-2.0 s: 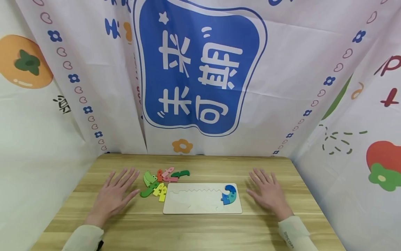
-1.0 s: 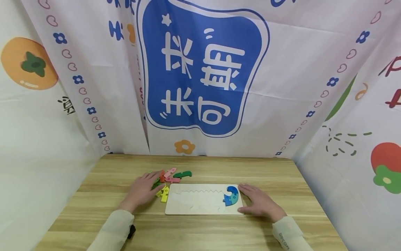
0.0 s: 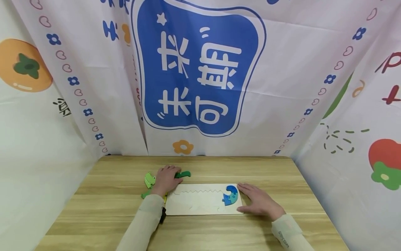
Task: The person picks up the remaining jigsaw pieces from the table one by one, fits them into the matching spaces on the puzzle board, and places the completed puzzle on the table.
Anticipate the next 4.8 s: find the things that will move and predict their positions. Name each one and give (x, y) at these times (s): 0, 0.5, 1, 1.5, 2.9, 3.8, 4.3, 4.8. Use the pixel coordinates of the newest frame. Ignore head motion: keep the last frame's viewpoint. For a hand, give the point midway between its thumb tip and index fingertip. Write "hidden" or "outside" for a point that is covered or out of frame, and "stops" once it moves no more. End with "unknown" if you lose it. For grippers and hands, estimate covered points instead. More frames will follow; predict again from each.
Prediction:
dark green puzzle piece: (182, 174) (183, 175) (185, 172) (183, 171) (185, 175) (210, 194) (220, 199) (222, 199)
left hand: (177, 174) (177, 175) (180, 173) (174, 168) (177, 168) (203, 185) (213, 191) (215, 191)

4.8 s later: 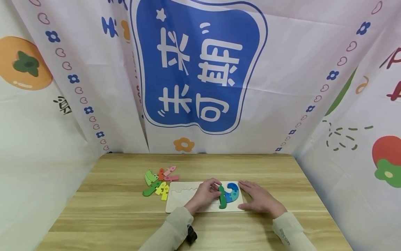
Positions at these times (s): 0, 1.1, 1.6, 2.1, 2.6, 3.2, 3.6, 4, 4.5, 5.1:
left hand: (216, 189) (217, 191) (216, 192) (214, 189) (192, 176) (170, 171) (162, 175) (158, 176) (165, 177) (166, 178)

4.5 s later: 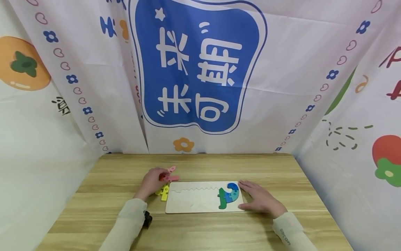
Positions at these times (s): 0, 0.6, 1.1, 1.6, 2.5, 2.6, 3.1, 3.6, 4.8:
darker pink puzzle piece: (172, 178) (172, 179) (171, 177) (169, 175) (172, 176) (174, 178) (179, 178) (180, 178) (181, 174)
left hand: (164, 177) (165, 179) (164, 177) (164, 172) (165, 174) (167, 175) (176, 174) (177, 175) (177, 169)

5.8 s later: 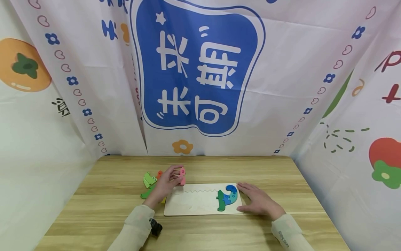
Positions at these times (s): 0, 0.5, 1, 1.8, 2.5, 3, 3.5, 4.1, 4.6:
darker pink puzzle piece: (182, 176) (185, 178) (195, 185) (208, 196) (215, 197) stops
left hand: (178, 172) (180, 173) (190, 180) (203, 190) (210, 193) stops

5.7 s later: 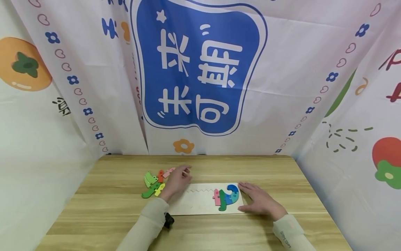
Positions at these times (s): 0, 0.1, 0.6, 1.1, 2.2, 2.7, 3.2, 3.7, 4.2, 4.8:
light pink puzzle piece: (169, 172) (169, 172) (169, 172) (173, 172) (181, 175) (185, 176) (185, 178) (189, 179) (190, 180) (196, 187)
left hand: (186, 172) (181, 169) (169, 168) (168, 172) (177, 171) (181, 172) (181, 173) (183, 174) (184, 175) (190, 182)

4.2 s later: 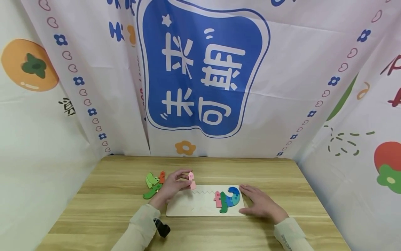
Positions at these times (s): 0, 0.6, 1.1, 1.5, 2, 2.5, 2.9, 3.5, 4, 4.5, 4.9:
light pink puzzle piece: (192, 181) (197, 187) (206, 195) (212, 198) stops
left hand: (186, 176) (192, 183) (200, 190) (206, 193) (207, 193) (207, 194) (209, 194) stops

